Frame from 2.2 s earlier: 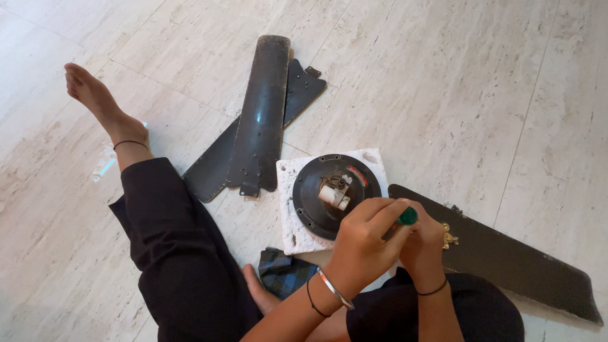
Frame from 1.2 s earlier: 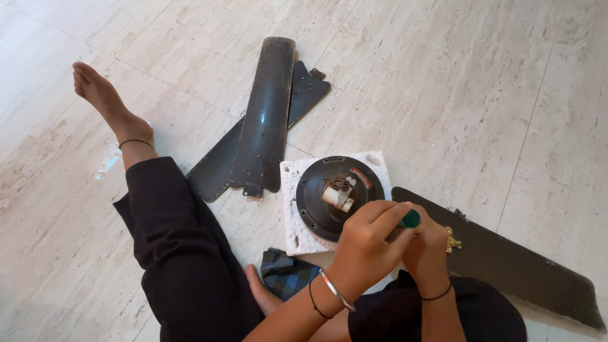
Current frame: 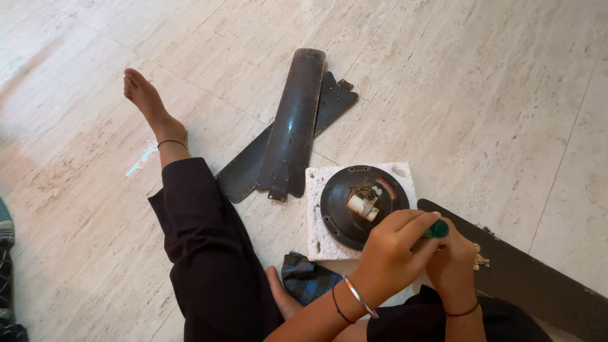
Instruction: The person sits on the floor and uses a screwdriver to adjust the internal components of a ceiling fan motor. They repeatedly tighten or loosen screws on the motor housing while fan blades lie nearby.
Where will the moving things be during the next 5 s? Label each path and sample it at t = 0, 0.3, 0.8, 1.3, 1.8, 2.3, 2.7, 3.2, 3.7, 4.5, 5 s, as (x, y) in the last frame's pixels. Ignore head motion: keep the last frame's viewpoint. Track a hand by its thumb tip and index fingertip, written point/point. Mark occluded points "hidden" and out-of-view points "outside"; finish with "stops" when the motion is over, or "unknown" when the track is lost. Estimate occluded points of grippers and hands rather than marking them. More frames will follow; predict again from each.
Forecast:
green-handled screwdriver: (436, 229) (430, 222) (443, 221) (454, 223) (420, 258) (447, 233) (418, 228) (413, 223) (414, 226) (417, 233) (417, 231)
left hand: (436, 237)/(438, 217) (407, 242)/(414, 218) (405, 231)/(409, 209) (407, 236)/(402, 231) (402, 259)/(401, 252) (405, 260)/(401, 234) (394, 251)/(401, 233) (392, 260)/(401, 236) (367, 282)/(383, 255) (366, 297)/(371, 270) (363, 296)/(367, 269)
right hand: (424, 230)/(427, 221) (429, 227)/(428, 214) (437, 223)/(440, 210) (439, 224)/(452, 211) (400, 267)/(411, 256) (426, 233)/(436, 228) (406, 231)/(414, 223) (408, 223)/(411, 217) (410, 228)/(412, 223) (404, 234)/(407, 227) (407, 232)/(410, 225)

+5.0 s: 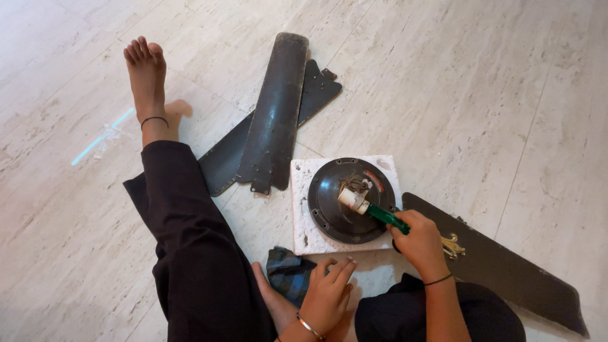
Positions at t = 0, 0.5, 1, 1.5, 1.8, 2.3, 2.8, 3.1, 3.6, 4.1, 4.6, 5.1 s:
left hand: (349, 290)/(354, 263) (338, 270)/(348, 252) stops

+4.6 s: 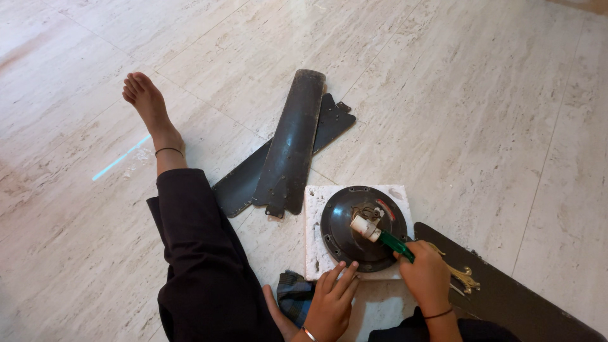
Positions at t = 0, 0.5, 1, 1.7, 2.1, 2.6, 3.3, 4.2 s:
green-handled screwdriver: (406, 252) (408, 251) (407, 251) (406, 253) (406, 252) (407, 252) (411, 253) (450, 239)
right hand: (399, 254)/(403, 252) (398, 253)/(407, 251) (400, 251)/(410, 256) (401, 254)/(405, 254) (400, 253)/(400, 248) (407, 256)/(402, 248) (399, 255)/(404, 254) (447, 238)/(451, 229)

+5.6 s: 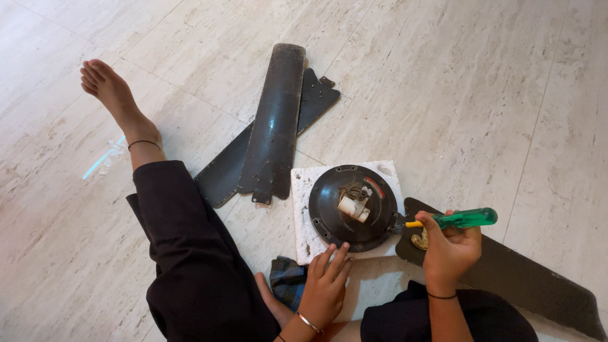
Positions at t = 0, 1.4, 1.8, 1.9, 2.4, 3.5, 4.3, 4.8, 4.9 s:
green-handled screwdriver: (441, 221) (435, 217) (430, 207) (432, 212) (435, 212) (425, 219) (421, 215) (425, 210) (428, 211)
left hand: (340, 280)/(349, 260) (458, 222)/(429, 226) (440, 223)/(427, 209) (439, 230)/(437, 204) (449, 225)/(430, 222) (435, 239)/(436, 207) (435, 226)/(432, 205) (427, 223)/(434, 199) (434, 229)/(436, 202)
right hand: (428, 214)/(449, 213) (405, 219)/(417, 213) (413, 222)/(416, 214) (420, 221)/(421, 210) (419, 219)/(428, 219) (408, 221)/(417, 213) (410, 220)/(418, 219) (409, 220)/(413, 212) (412, 215)/(419, 214)

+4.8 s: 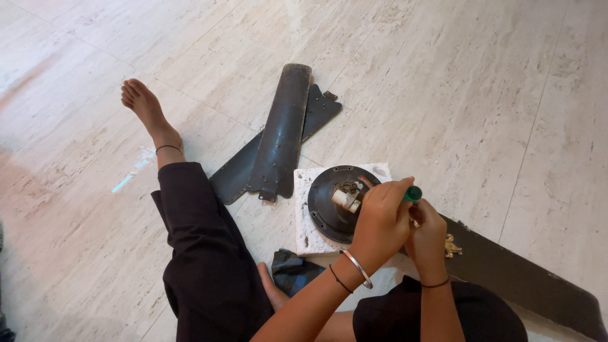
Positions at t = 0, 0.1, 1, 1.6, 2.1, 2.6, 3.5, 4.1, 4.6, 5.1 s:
green-handled screwdriver: (411, 196) (415, 197) (412, 195) (405, 198) (421, 200) (416, 187) (414, 198) (425, 202) (419, 200) (413, 202)
left hand: (408, 203)/(413, 181) (414, 207)/(415, 183) (410, 202)/(418, 182) (409, 202)/(411, 181) (421, 208)/(429, 168) (409, 195)/(417, 174) (420, 202)/(413, 187) (437, 210)/(433, 195) (446, 192)/(426, 218) (441, 206)/(403, 210)
right hand: (401, 209)/(405, 202) (404, 205)/(411, 204) (398, 213)/(403, 198) (393, 211)/(397, 198) (398, 219)/(404, 208) (404, 211)/(404, 197) (399, 213)/(409, 213) (406, 213)/(409, 210) (408, 222)/(415, 217) (403, 216)/(404, 206)

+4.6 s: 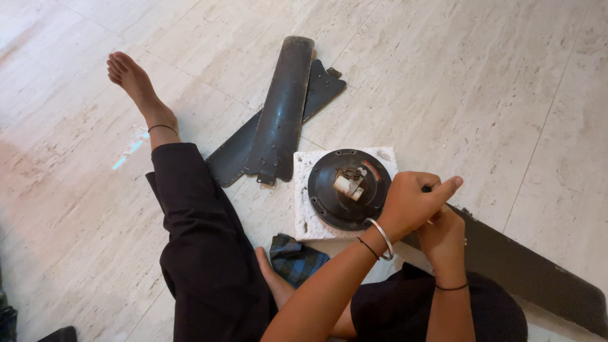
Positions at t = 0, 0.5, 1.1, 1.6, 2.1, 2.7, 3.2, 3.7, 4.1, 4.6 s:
green-handled screwdriver: (427, 190) (420, 192) (425, 190) (414, 185) (371, 193) (316, 236) (306, 265) (308, 269) (310, 268) (305, 246)
left hand: (458, 184)/(434, 210) (451, 199)/(409, 202) (450, 187)/(429, 204) (446, 188)/(411, 199) (401, 190)/(373, 206) (329, 221)/(314, 244) (294, 236)/(283, 257) (311, 243)/(298, 264) (314, 241)/(302, 262) (292, 220)/(285, 238)
right hand: (414, 212)/(421, 206) (409, 205)/(410, 194) (401, 203)/(418, 185) (419, 215)/(427, 216) (420, 244)/(420, 255) (414, 243)/(425, 252) (458, 270)/(462, 270) (440, 229)/(452, 227) (398, 257)/(419, 243) (449, 327)/(470, 321)

